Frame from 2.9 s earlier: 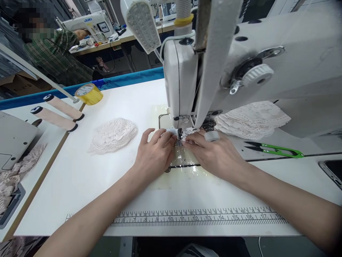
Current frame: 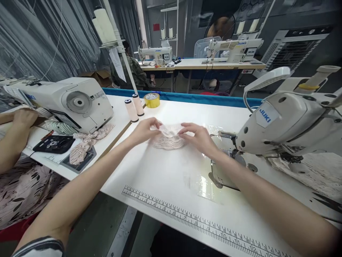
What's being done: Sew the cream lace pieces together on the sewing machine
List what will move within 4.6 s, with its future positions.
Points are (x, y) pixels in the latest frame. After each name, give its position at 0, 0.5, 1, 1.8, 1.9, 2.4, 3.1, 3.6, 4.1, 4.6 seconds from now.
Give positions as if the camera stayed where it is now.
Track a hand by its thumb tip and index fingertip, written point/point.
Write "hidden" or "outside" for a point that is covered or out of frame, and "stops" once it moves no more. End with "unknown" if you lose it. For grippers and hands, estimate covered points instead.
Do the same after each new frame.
cream lace piece: hidden hidden hidden hidden hidden (320, 165) (261, 215) (258, 208) (263, 211) (264, 211)
left hand: (161, 130)/(158, 128) (165, 143)/(160, 144) (174, 146)/(173, 128) (280, 244)/outside (278, 234)/(307, 250) (250, 186)/(249, 188) (247, 186)/(243, 185) (242, 179)/(241, 180) (243, 179)/(245, 183) (244, 179)/(245, 184)
right hand: (182, 133)/(179, 133) (183, 143)/(178, 142) (197, 154)/(191, 148) (316, 199)/(309, 208) outside/(331, 201) (333, 170)/(331, 175) (256, 187)/(253, 182) (258, 186)/(252, 180) (263, 190)/(254, 185) (263, 190)/(257, 182)

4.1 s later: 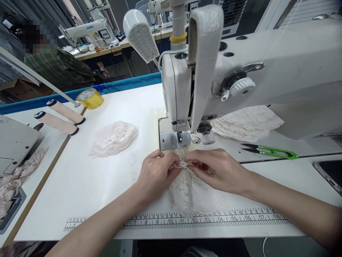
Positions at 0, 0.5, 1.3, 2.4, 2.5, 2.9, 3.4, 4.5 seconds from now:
cream lace piece: (191, 188) (192, 187) (192, 188) (191, 199) (191, 199) (194, 197) (188, 181) (189, 164)
left hand: (177, 161)/(177, 166) (177, 161)/(176, 167) (180, 163)/(176, 168) (179, 169)/(192, 165) (181, 172)/(192, 170) (182, 172)/(178, 177) (180, 164)/(182, 162) (183, 161)/(185, 148)
right hand: (193, 164)/(185, 164) (194, 164)/(186, 161) (194, 166)/(185, 165) (198, 184)/(200, 189) (198, 184)/(199, 190) (188, 166)/(188, 171) (182, 151)/(181, 150) (190, 147)/(189, 141)

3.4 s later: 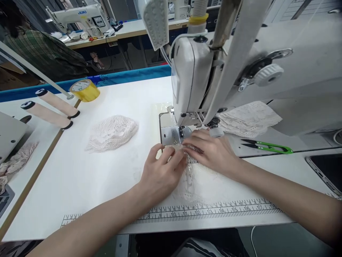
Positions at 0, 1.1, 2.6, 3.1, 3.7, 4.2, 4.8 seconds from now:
cream lace piece: (191, 175) (192, 158) (188, 150) (188, 145) (189, 139) (187, 145) (184, 140)
left hand: (183, 159)/(186, 156) (186, 156)/(188, 143) (184, 167)/(180, 162) (181, 154)/(181, 149) (186, 145)/(175, 159) (179, 160)/(188, 153) (180, 151)/(186, 143)
right hand: (185, 146)/(183, 145) (193, 141)/(191, 136) (204, 160)/(204, 164) (201, 150)/(197, 154) (199, 139)/(195, 140) (203, 151)/(193, 155) (201, 142)/(190, 143)

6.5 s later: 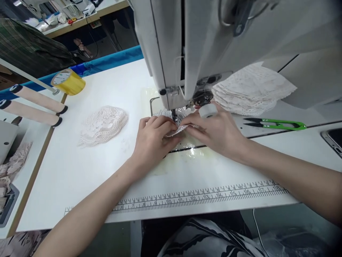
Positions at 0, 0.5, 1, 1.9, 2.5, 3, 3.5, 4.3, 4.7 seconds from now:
cream lace piece: (177, 124) (178, 123) (178, 125) (175, 120) (173, 114) (171, 112) (171, 110) (179, 135) (182, 140)
left hand: (179, 134)/(176, 131) (173, 131)/(178, 132) (177, 145)/(182, 134) (177, 143)/(180, 132) (177, 141)/(177, 128) (177, 137)/(178, 123) (177, 137)/(176, 121) (171, 134)/(177, 125) (177, 140)/(179, 128)
right hand: (187, 122)/(180, 124) (186, 124)/(182, 126) (192, 131)/(186, 140) (184, 134)/(179, 133) (186, 130)/(179, 127) (187, 127)/(181, 129) (185, 126)/(184, 130) (191, 128)/(182, 128) (188, 127)/(186, 129)

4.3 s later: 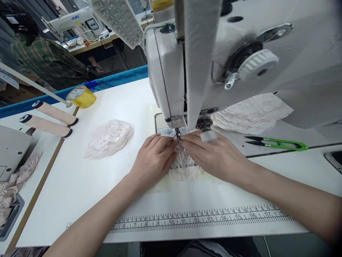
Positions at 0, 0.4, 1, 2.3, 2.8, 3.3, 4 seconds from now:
cream lace piece: (182, 152) (185, 157) (185, 154) (181, 148) (180, 143) (178, 137) (173, 131)
left hand: (174, 150)/(180, 142) (180, 157)/(181, 145) (177, 155)/(180, 143) (175, 160)/(181, 149) (174, 158)/(182, 149) (175, 158)/(181, 148) (179, 156)/(181, 144)
right hand: (193, 146)/(185, 145) (191, 145)/(188, 146) (192, 144)/(185, 144) (193, 150)/(185, 153) (192, 147)/(183, 149) (192, 147)/(183, 147) (188, 146)/(184, 145)

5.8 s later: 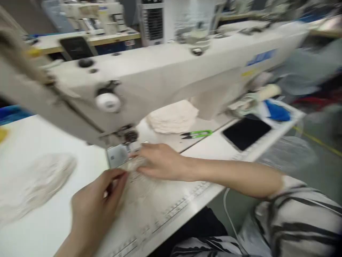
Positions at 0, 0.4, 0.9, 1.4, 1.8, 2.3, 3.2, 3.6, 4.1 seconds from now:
cream lace piece: (140, 187) (137, 192) (139, 192) (134, 194) (132, 196) (133, 194) (133, 198) (144, 225) (151, 180)
left hand: (109, 199)/(109, 190) (117, 178)/(116, 181) (117, 177)/(116, 180) (120, 177)/(118, 182) (110, 181)/(115, 190) (111, 183)/(116, 192) (114, 181)/(118, 187) (141, 211)/(136, 213) (127, 174)/(131, 168)
right hand: (137, 168)/(125, 158) (131, 166)/(134, 165) (130, 169)/(130, 169) (131, 168)/(128, 173) (134, 170)/(125, 172) (134, 172)/(128, 172) (135, 176)/(126, 183) (134, 204)/(140, 211) (132, 156)/(134, 158)

